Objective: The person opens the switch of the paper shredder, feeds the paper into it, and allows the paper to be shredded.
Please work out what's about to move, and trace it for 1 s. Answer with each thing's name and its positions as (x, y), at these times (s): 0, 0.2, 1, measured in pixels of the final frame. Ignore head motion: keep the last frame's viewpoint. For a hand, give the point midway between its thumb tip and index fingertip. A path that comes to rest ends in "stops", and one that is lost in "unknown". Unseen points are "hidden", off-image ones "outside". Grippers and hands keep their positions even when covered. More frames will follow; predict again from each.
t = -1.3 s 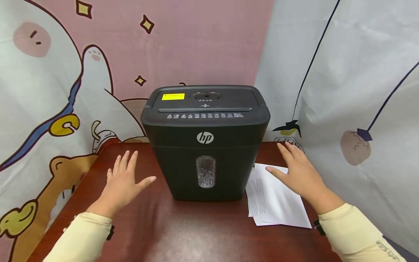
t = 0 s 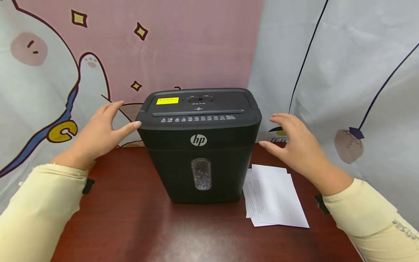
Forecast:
left hand: (136, 112) (138, 102) (171, 74)
right hand: (271, 132) (266, 130) (253, 128)

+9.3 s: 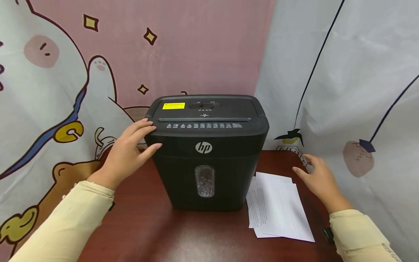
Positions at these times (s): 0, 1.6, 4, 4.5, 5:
right hand: (304, 162) (309, 197) unknown

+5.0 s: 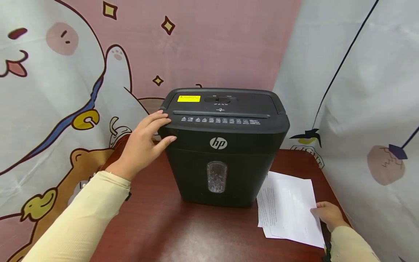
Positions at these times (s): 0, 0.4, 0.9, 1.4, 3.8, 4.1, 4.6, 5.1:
white printed paper sheet: (294, 208) (294, 208) (296, 206) (301, 202) (341, 158) (329, 143) (298, 125) (269, 113)
left hand: (176, 130) (176, 130) (176, 129) (175, 128) (180, 124) (188, 121) (204, 112) (217, 105)
right hand: (320, 211) (319, 209) (323, 203) (330, 199) (389, 161) (378, 146) (350, 124) (323, 111)

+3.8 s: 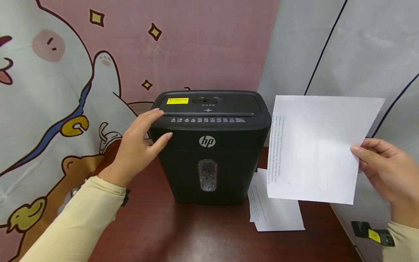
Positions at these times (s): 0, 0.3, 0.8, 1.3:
white printed paper sheet: (317, 149) (306, 136) (278, 121) (252, 111)
left hand: (170, 124) (177, 121) (192, 112) (204, 105)
right hand: (357, 150) (346, 137) (321, 118) (298, 108)

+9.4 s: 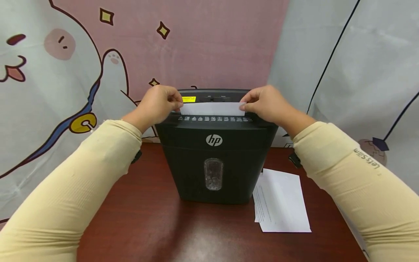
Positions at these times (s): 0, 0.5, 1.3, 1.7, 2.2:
left hand: (185, 105) (184, 107) (176, 114) (175, 117) (176, 125)
right hand: (244, 107) (245, 112) (265, 104) (281, 103) (297, 119)

